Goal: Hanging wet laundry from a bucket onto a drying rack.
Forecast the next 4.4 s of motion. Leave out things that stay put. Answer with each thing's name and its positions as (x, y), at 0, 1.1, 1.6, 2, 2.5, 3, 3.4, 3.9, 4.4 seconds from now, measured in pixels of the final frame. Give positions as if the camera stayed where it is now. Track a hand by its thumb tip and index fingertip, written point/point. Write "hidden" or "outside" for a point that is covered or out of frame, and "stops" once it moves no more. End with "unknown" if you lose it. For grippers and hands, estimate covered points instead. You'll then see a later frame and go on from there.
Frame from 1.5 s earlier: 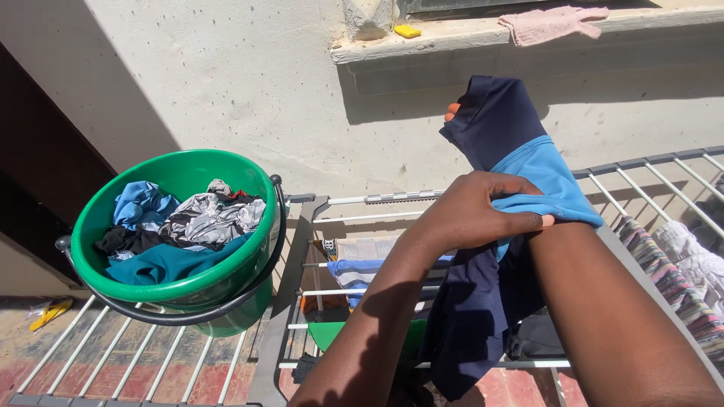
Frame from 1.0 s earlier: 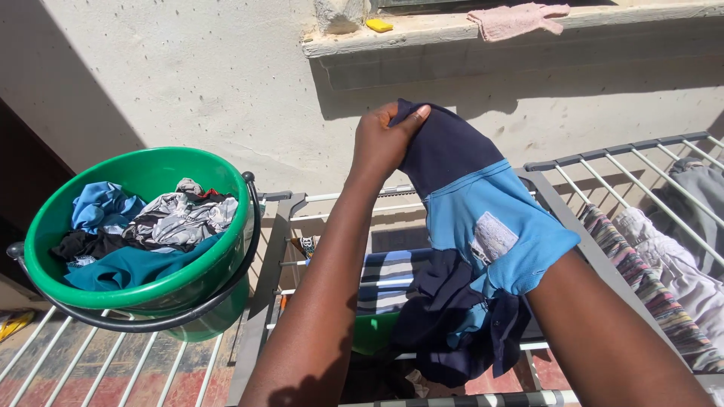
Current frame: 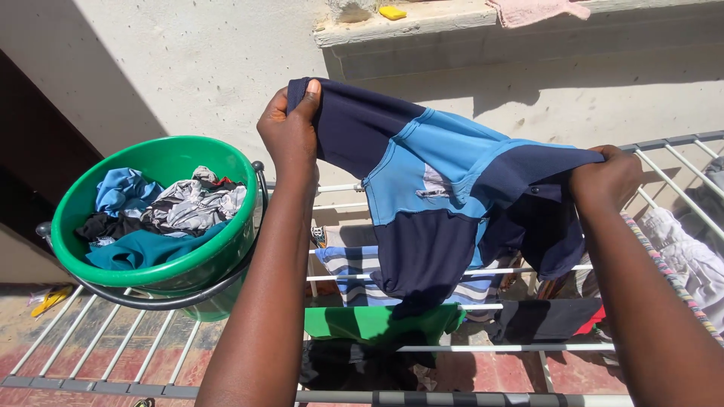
navy and light blue shirt: (443, 187) (458, 266) (397, 239) (423, 298) (403, 302) (467, 278) (502, 292) (497, 229) (437, 258)
left hand: (315, 86)/(317, 93) (353, 209)/(359, 213) (298, 173)/(301, 184) (335, 273)/(328, 285) (371, 289)/(363, 295) (416, 287)/(400, 284) (450, 291)/(444, 281) (413, 198)/(410, 199) (405, 261)/(391, 246)
right hand: (586, 158)/(590, 160) (571, 308)/(573, 285) (512, 199)/(501, 188) (525, 292)/(511, 281) (436, 268)/(424, 284) (527, 226)/(514, 236) (559, 247)/(553, 265) (598, 169)/(581, 176) (476, 245)/(483, 253)

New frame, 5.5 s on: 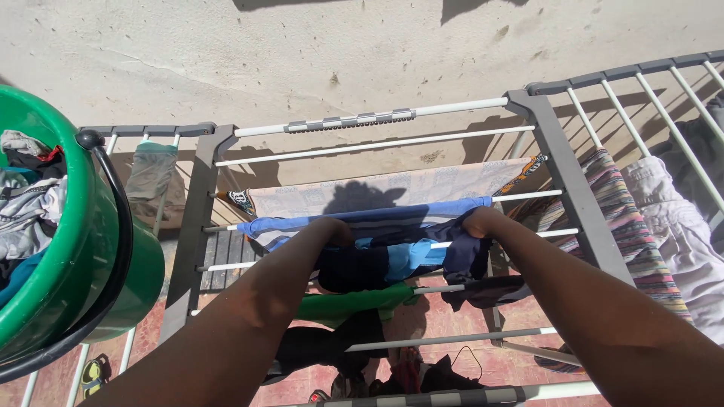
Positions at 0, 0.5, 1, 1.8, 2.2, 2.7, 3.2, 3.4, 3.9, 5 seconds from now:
navy and light blue shirt: (405, 258) (406, 259) (400, 259) (394, 229) (399, 269) (397, 266) (389, 269) (374, 269) (369, 266) (404, 265)
left hand: (363, 228)/(357, 219) (361, 220)/(358, 210) (346, 260)/(344, 239) (265, 235)/(271, 226) (273, 298)/(291, 291) (294, 273)/(269, 277) (274, 273)/(271, 277) (238, 270)/(234, 273) (254, 272)/(247, 278) (287, 262)/(284, 268)
right hand: (471, 232)/(468, 230) (455, 240)/(459, 241) (480, 274)/(486, 275) (531, 203)/(522, 188) (503, 277)/(483, 270) (478, 266)/(483, 262) (473, 251)/(491, 247) (465, 269)/(480, 259) (454, 252)/(482, 257) (510, 240)/(509, 234)

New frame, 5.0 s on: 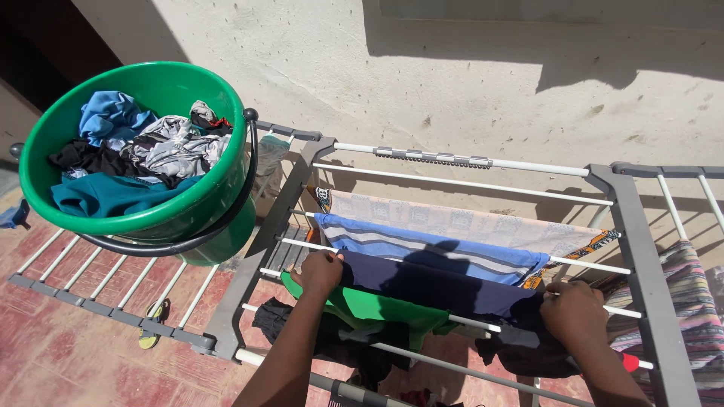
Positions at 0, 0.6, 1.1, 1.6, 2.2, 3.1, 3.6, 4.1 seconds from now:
navy and light blue shirt: (439, 289) (385, 291) stops
grey camouflage T-shirt: (175, 147) (175, 147) (161, 139) (166, 136) (154, 135) (474, 268) (473, 278) (411, 245)
left hand: (340, 257)/(335, 262) (85, 162)/(94, 156) (99, 182)/(108, 179) (113, 179)/(113, 183) (76, 163)/(87, 162) (425, 276)/(423, 175) (433, 223)/(442, 201) (298, 222)/(284, 194)
right hand: (547, 296)/(547, 291) (162, 149)/(172, 138) (182, 171)/(189, 135) (181, 176)/(184, 140) (132, 143)/(163, 116) (432, 151)/(415, 147) (548, 309)/(583, 275) (558, 174)/(545, 166)

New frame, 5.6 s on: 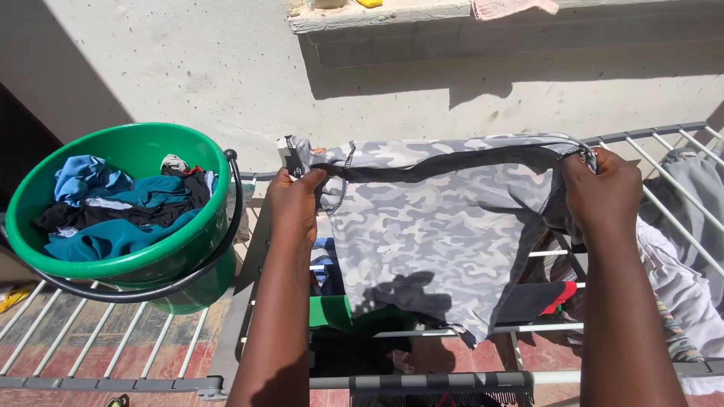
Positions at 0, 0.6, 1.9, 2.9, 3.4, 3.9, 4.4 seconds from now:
grey camouflage T-shirt: (436, 232) (465, 221) (371, 137) (386, 193) (384, 185) (375, 145) (377, 128)
left hand: (324, 169)/(319, 155) (318, 178)/(321, 207) (309, 95)/(297, 96) (338, 242)/(328, 242) (329, 200)/(321, 204) (320, 145)/(311, 144) (316, 117)/(316, 103)
right hand: (573, 161)/(567, 173) (580, 153)/(581, 170) (486, 51)/(479, 51) (438, 195)/(437, 203) (429, 181)/(431, 188) (443, 109)/(440, 112) (452, 95)/(447, 96)

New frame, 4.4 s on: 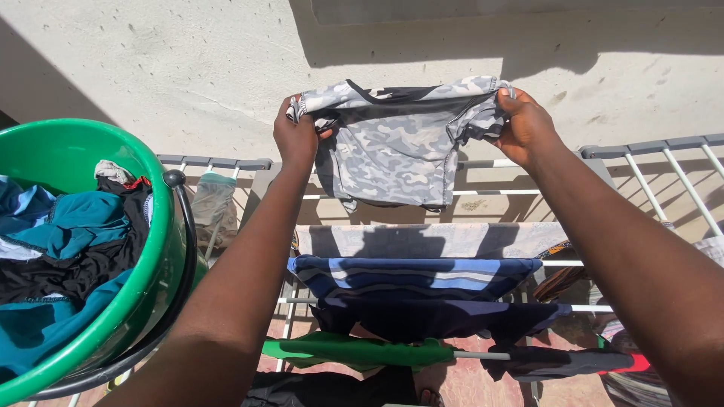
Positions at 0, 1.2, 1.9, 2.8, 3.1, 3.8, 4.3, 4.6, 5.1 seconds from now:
grey camouflage T-shirt: (396, 145) (389, 206) (396, 208) (434, 208) (419, 220) (324, 328) stops
light blue shirt: (20, 206) (20, 206) (20, 206) (20, 206) (20, 206) (20, 206) outside (49, 197) outside
left hand: (309, 115)/(309, 95) (330, 203)/(317, 209) (324, 200)/(326, 193) (362, 213)/(358, 205) (352, 228)/(350, 216) outside outside outside outside
right hand: (502, 90)/(493, 89) (472, 186)/(479, 181) (469, 199)/(463, 190) (499, 203)/(507, 205) (470, 199)/(469, 206) (36, 257)/(56, 251) outside (32, 250)/(25, 238) outside

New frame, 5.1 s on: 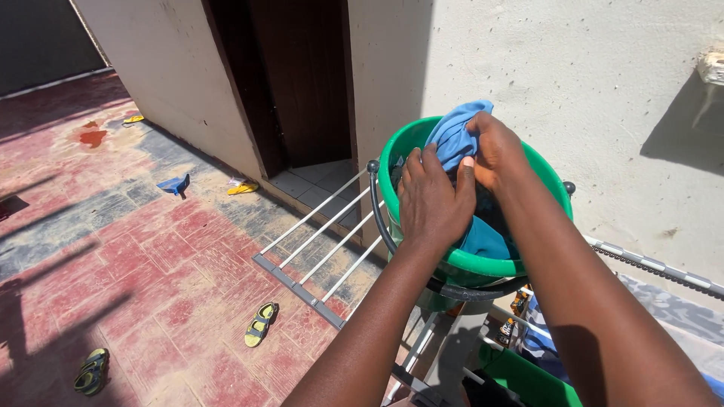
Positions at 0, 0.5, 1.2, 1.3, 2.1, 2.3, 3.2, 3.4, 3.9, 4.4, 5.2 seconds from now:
light blue shirt: (457, 133) (542, 145) outside outside outside outside outside outside outside outside outside
left hand: (468, 164)/(429, 146) (482, 195)/(421, 143) (499, 172)/(481, 144) (651, 189)/(609, 165) outside outside outside outside (718, 229)/(723, 213) outside outside
right hand: (467, 124)/(465, 123) (666, 155)/(632, 117) outside outside outside outside outside outside outside outside outside

